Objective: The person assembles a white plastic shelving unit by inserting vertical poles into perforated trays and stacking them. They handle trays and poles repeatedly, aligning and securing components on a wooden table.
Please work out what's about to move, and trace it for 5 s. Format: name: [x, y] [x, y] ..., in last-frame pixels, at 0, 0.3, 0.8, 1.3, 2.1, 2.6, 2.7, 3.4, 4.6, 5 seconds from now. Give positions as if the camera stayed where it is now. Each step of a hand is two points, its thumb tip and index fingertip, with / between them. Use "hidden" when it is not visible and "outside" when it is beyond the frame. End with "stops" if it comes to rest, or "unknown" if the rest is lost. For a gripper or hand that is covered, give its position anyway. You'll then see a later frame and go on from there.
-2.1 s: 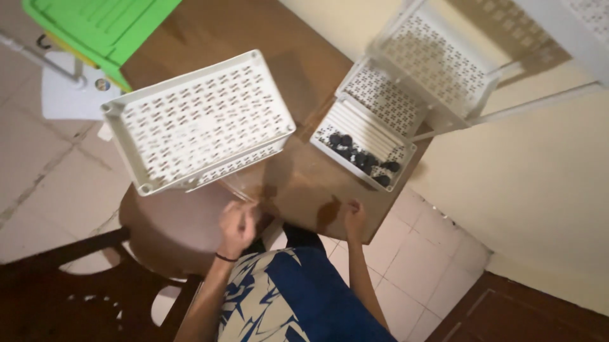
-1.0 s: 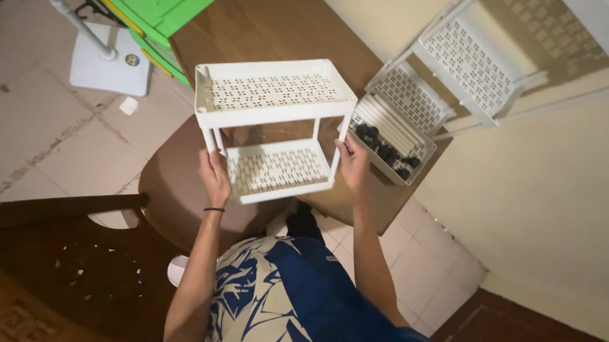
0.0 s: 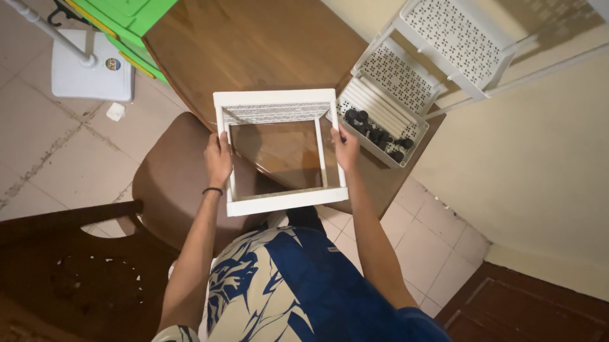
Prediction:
white perforated tray: [275, 105] [278, 102] [278, 84] [273, 88] [275, 85] [277, 85] [276, 85] [279, 84] [279, 80] [270, 55]
white tray with four upright poles: [286, 198] [287, 196] [291, 183] [293, 190] [295, 187] [294, 186] [294, 187] [294, 186] [295, 184] [295, 171]
left hand: [223, 133]/[227, 139] [225, 129]/[229, 139] [242, 109]/[227, 88] [311, 91]/[314, 65] [322, 89]/[323, 67] [324, 89]/[336, 65] [325, 89]/[339, 67] [325, 87]/[339, 66] [328, 84]/[330, 67] [314, 59]/[315, 39]
right hand: [333, 130]/[336, 123] [334, 129]/[336, 121] [334, 110]/[338, 94] [327, 92]/[333, 86] [327, 90]/[333, 89] [326, 87]/[332, 89] [327, 89]/[331, 92] [329, 87]/[332, 82] [326, 145]/[326, 151] [342, 133]/[335, 137]

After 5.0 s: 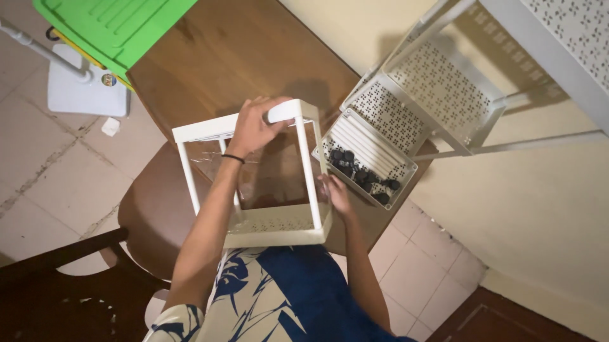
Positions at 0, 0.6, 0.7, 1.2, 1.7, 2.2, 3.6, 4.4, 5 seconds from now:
white perforated tray: [240, 123] [277, 110] [279, 109] [285, 113] [278, 106] [279, 104] [280, 105] [278, 103] [274, 101]
white tray with four upright poles: [271, 224] [294, 225] [297, 224] [303, 223] [304, 219] [303, 217] [302, 218] [302, 218] [288, 218]
left hand: [288, 122]/[290, 102] [249, 118]/[244, 93] [246, 119]/[239, 94] [229, 125]/[241, 90] [311, 82]/[306, 74] [314, 76]/[298, 96] [314, 76]/[301, 96] [330, 98]/[299, 96] [318, 92]/[293, 89]
right hand: [326, 177]/[319, 179] [339, 181]/[334, 180] [336, 183]/[333, 178] [335, 182]/[339, 171] [314, 112]/[331, 97] [315, 102]/[318, 94] [316, 103]/[321, 92] [338, 133]/[328, 140] [316, 169]/[311, 173]

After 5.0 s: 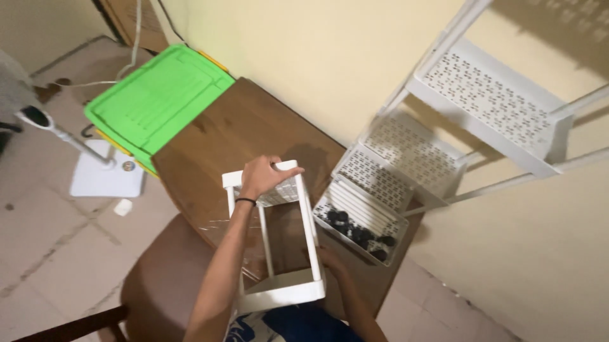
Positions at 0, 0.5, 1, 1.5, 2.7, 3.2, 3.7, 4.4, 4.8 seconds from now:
white perforated tray: [265, 181] [266, 180] [263, 184] [260, 186] [257, 191] stops
white tray with four upright poles: [281, 290] [269, 277] [269, 272] [272, 269] [272, 268] [273, 265] [271, 268] [271, 271] [274, 275]
left hand: [302, 172]/[282, 170] [228, 173]/[222, 165] [221, 199]/[217, 186] [232, 215]/[220, 185] [299, 190]/[311, 174] stops
right hand: [310, 241]/[306, 245] [313, 237]/[314, 238] [313, 234]/[315, 235] [314, 221]/[322, 213] [305, 188]/[311, 182] stops

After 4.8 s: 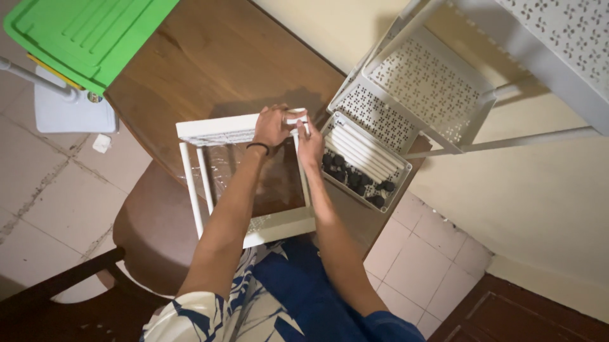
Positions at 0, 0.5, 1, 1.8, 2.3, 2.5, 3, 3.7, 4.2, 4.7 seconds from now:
white perforated tray: [243, 128] [238, 126] [252, 127] [239, 149] [254, 178] [251, 175] [266, 167] [342, 124] [339, 136] [327, 156]
white tray with four upright poles: [267, 227] [263, 227] [249, 248] [142, 283] [142, 283] [142, 283] [105, 283] [216, 146] [242, 109] [247, 115]
left hand: [295, 126]/[305, 113] [296, 130]/[299, 101] [276, 122]/[275, 100] [283, 154]/[286, 131] [189, 197]/[130, 204] [124, 230]/[77, 255] [153, 253]/[131, 247] [234, 188]/[240, 179] [233, 158]/[238, 143] [243, 197]/[239, 187]
right hand: [299, 122]/[307, 115] [319, 154]/[313, 158] [297, 184]/[304, 173] [282, 179]/[287, 175] [310, 185]/[319, 171] [310, 185]/[308, 177] [320, 189]/[319, 178] [367, 192]/[363, 177] [367, 198]/[363, 182] [368, 204]/[366, 189]

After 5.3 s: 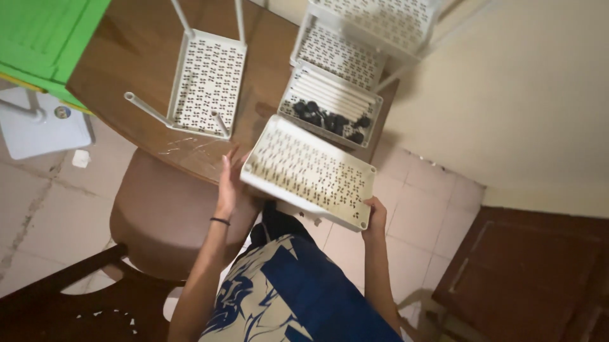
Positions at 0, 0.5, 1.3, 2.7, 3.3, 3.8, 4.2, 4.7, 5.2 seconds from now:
white perforated tray: [309, 173] [312, 214] [313, 162] [309, 173] [309, 173] [309, 173] hidden hidden hidden
white tray holding poles and black wheels: [330, 106] [330, 106] [330, 106] [336, 98] [320, 142] [321, 149] [323, 148] [319, 154] [317, 154]
left hand: [226, 160]/[237, 147] [258, 194]/[257, 183] [264, 157]/[258, 143] [273, 94]/[269, 94] [259, 132]/[259, 137] [269, 140]/[267, 142] [269, 139]/[267, 139] [260, 144]/[257, 151] [255, 154]/[258, 150]
right hand: [367, 200]/[359, 192] [352, 226]/[357, 212] [339, 185]/[339, 173] [365, 137]/[359, 151] [355, 173]/[349, 177] [354, 174]/[348, 177] [354, 175]/[346, 186] [359, 179]/[345, 185] [360, 186]/[354, 183]

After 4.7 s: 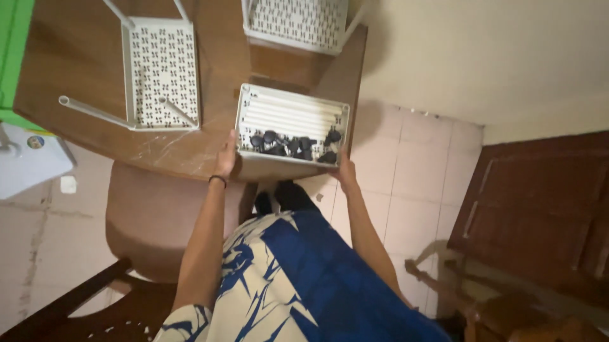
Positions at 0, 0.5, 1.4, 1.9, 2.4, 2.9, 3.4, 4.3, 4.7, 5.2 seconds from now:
white tray with four upright poles: [162, 74] [162, 74] [162, 74] [162, 74] [162, 74] [162, 74] [162, 74] [162, 74] [148, 96] [162, 139]
white tray holding poles and black wheels: [292, 126] [291, 127] [295, 112] [294, 111] [293, 111] [294, 98] [295, 83] [299, 76] stops
left hand: [233, 128]/[234, 136] [230, 140]/[234, 135] [236, 125]/[238, 121] [236, 126]/[236, 121] [240, 133]/[240, 129] [240, 116]/[239, 112] [241, 94]/[239, 90] [200, 141]/[166, 133] [174, 140]/[172, 137] [126, 184]/[124, 182]
right hand: [343, 144]/[332, 152] [345, 151]/[340, 148] [346, 136]/[339, 136] [346, 137]/[340, 138] [345, 147]/[338, 145] [346, 130]/[338, 131] [345, 113]/[339, 114] [298, 158]/[294, 160] [296, 175]/[294, 176] [279, 170]/[276, 163]

